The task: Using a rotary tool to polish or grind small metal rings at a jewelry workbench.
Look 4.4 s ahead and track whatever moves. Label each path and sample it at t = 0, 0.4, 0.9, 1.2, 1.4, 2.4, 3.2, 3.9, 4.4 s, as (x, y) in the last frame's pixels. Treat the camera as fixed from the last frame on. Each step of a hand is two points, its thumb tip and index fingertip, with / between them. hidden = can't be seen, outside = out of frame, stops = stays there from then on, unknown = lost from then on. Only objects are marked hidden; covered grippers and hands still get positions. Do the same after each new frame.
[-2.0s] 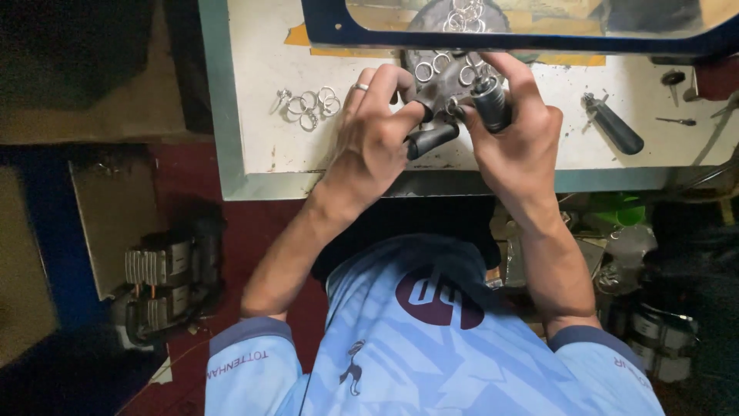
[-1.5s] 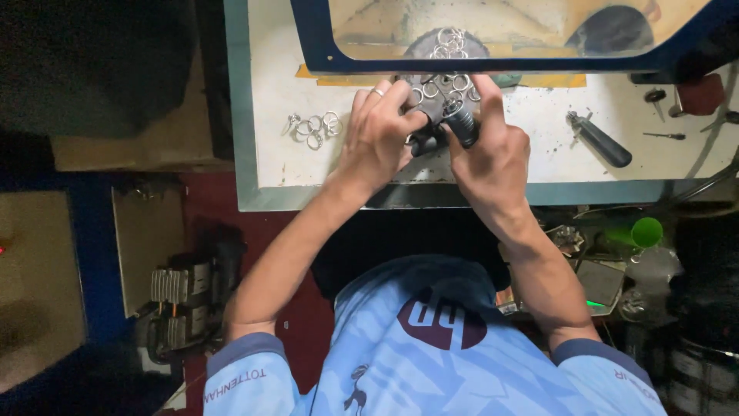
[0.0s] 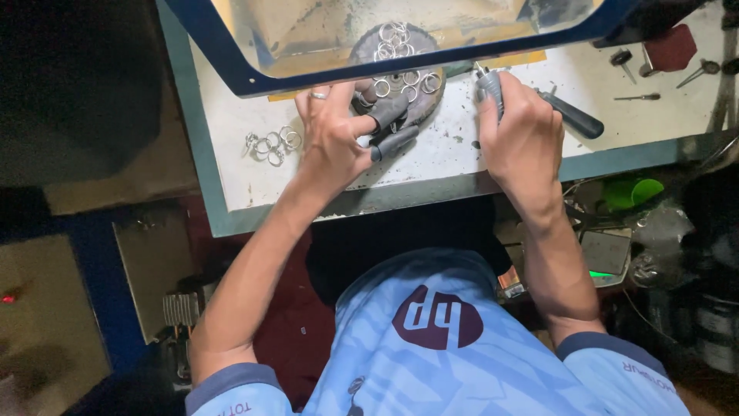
grey rotary tool handpiece: (491, 90) (506, 87) (447, 145) (438, 141) (438, 141) (458, 129) (469, 151) (487, 216) (478, 193)
left hand: (365, 136)/(367, 142) (376, 137)/(364, 140) (393, 129)/(369, 127) (379, 121)/(358, 127) (384, 127)/(363, 128) (387, 127)/(375, 119) (383, 181)/(400, 153) (409, 246)/(425, 232) (397, 218)/(415, 217)
right hand: (488, 94)/(494, 94) (499, 91)/(507, 81) (441, 157)/(452, 133) (434, 153)/(446, 131) (434, 153)/(447, 132) (450, 138)/(458, 111) (431, 172)/(458, 137) (455, 206)/(462, 191) (438, 203)/(454, 186)

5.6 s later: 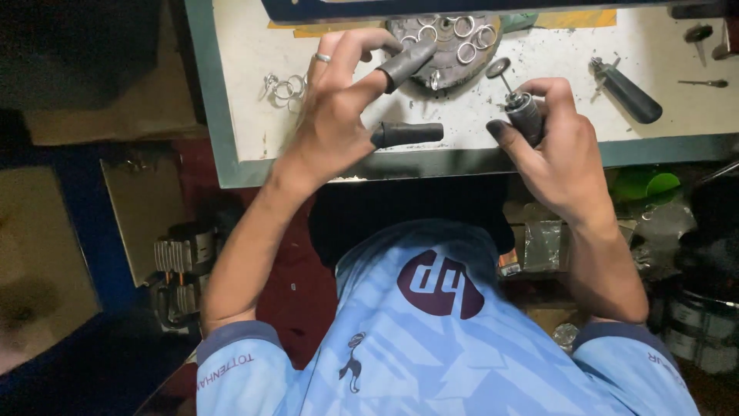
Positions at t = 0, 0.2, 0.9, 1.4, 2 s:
grey rotary tool handpiece: (524, 116) (542, 104) (537, 96) (568, 73) (560, 65)
left hand: (362, 95)/(388, 86) (410, 108)/(416, 74) (426, 88)/(410, 72) (439, 97)/(414, 78) (424, 83)/(409, 85)
right hand: (496, 126)/(527, 95) (532, 114)/(555, 89) (524, 99)/(541, 81) (559, 72)/(563, 68) (550, 58)/(562, 58)

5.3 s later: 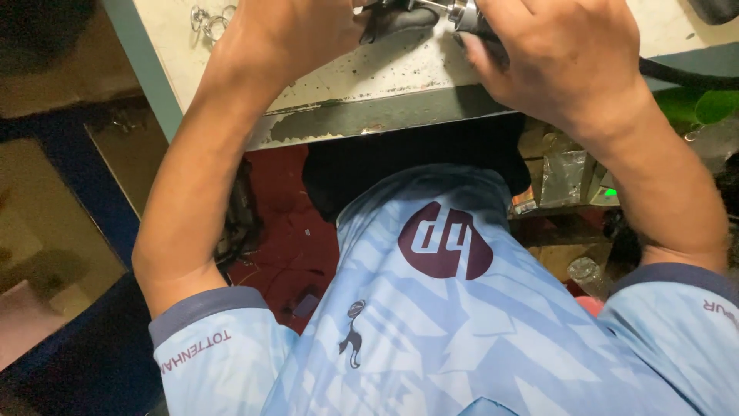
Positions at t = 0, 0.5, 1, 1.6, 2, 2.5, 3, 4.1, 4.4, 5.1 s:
grey rotary tool handpiece: hidden (475, 19) (470, 19) (469, 20) (470, 19) (472, 19) (469, 22) (538, 15) stops
silver ring: hidden hidden hidden hidden hidden hidden hidden (409, 3) (384, 29) (266, 42)

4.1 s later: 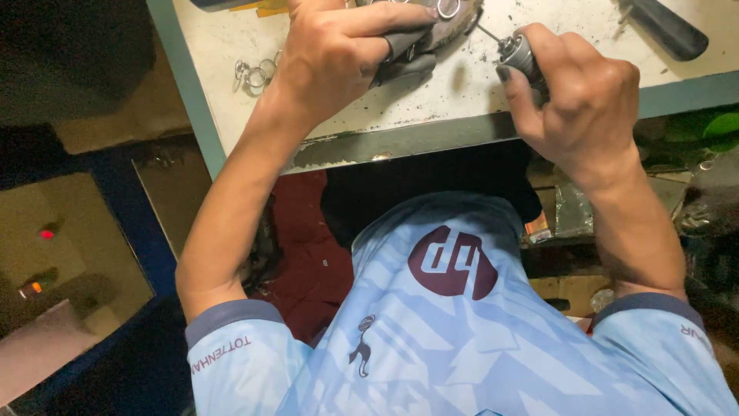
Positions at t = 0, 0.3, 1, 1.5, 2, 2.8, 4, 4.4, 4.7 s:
grey rotary tool handpiece: (522, 58) (520, 58) (526, 58) (525, 57) (530, 57) (511, 93) (505, 119) (487, 120) (518, 61)
silver ring: (411, 52) (391, 72) (299, 83) stops
left hand: (391, 31)/(377, 57) (338, 55)/(336, 99) (306, 109)/(254, 125) (326, 86)/(315, 115) (377, 138)/(375, 128) (396, 133)/(431, 141) (439, 178)/(442, 179) (430, 183)/(434, 160) (383, 156)/(382, 130)
right hand: (512, 64)/(526, 31) (510, 64)/(522, 35) (513, 62)/(522, 35) (512, 60)/(524, 42) (519, 60)/(530, 29) (463, 120)/(466, 72) (470, 150)/(465, 125) (451, 150)/(452, 116) (478, 77)/(480, 37)

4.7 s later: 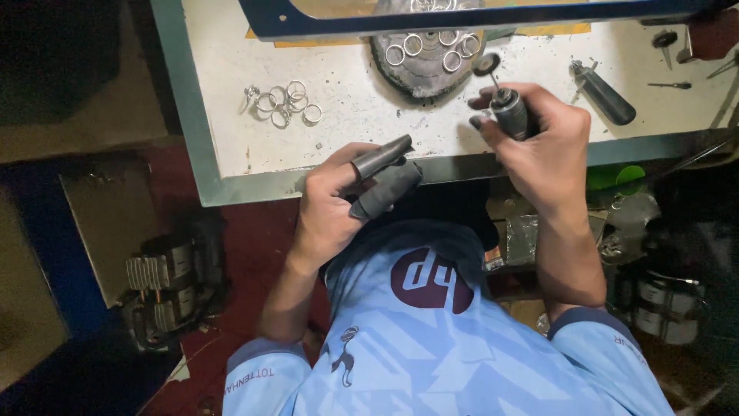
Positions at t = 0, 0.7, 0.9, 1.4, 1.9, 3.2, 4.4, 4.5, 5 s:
grey rotary tool handpiece: (510, 112) (505, 46) (503, 46) (497, 47) (508, 53) (493, 70) (533, 54) (533, 55) (545, 64)
silver ring: (471, 44) (471, 44) (471, 44) (474, 55) (477, 66) hidden hidden hidden hidden
left hand: (402, 185)/(401, 161) (387, 175)/(386, 153) (390, 175)/(391, 148) (407, 165)/(409, 140) (412, 143)/(387, 121) (417, 95)/(409, 88) (405, 99)/(400, 108) (393, 100)/(398, 104) (431, 94)/(396, 106)
right hand: (475, 122)/(481, 90) (485, 50)/(508, 72) (474, 51)/(494, 70) (491, 58)/(514, 79) (489, 68)/(515, 90) (458, 81)/(470, 94) (529, 56)/(540, 60) (529, 56)/(540, 57) (533, 59)/(544, 71)

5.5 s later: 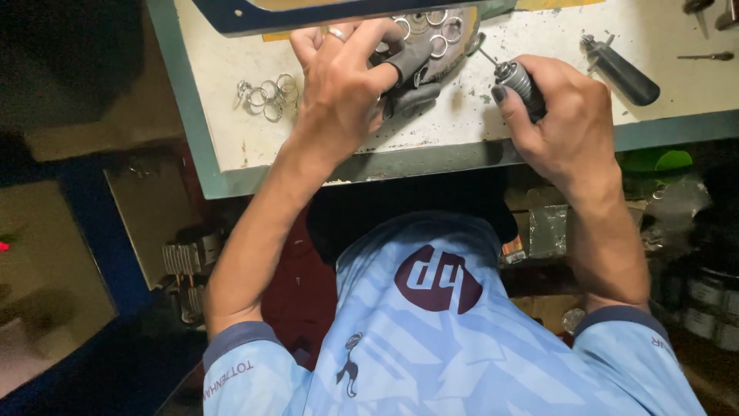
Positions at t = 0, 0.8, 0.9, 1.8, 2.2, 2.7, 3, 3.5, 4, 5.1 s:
grey rotary tool handpiece: (520, 86) (527, 144) (515, 148) (511, 148) (491, 126) (517, 103) (533, 93) (514, 104) (480, 98) (467, 93)
left hand: (403, 77)/(399, 73) (395, 144)/(443, 164) (388, 123)/(468, 164) (435, 195)/(429, 185) (420, 176)/(411, 183) (415, 156)/(389, 77) (388, 87)/(424, 45) (433, 93)/(407, 62) (362, 76)/(380, 82) (371, 69)/(383, 80)
right hand: (506, 88)/(515, 69) (478, 166)/(491, 117) (474, 171)/(481, 126) (466, 168)/(472, 150) (453, 154)/(462, 145) (484, 114)/(487, 102) (504, 101)/(510, 87) (498, 109)/(521, 92) (473, 107)/(484, 86) (468, 107)/(473, 71)

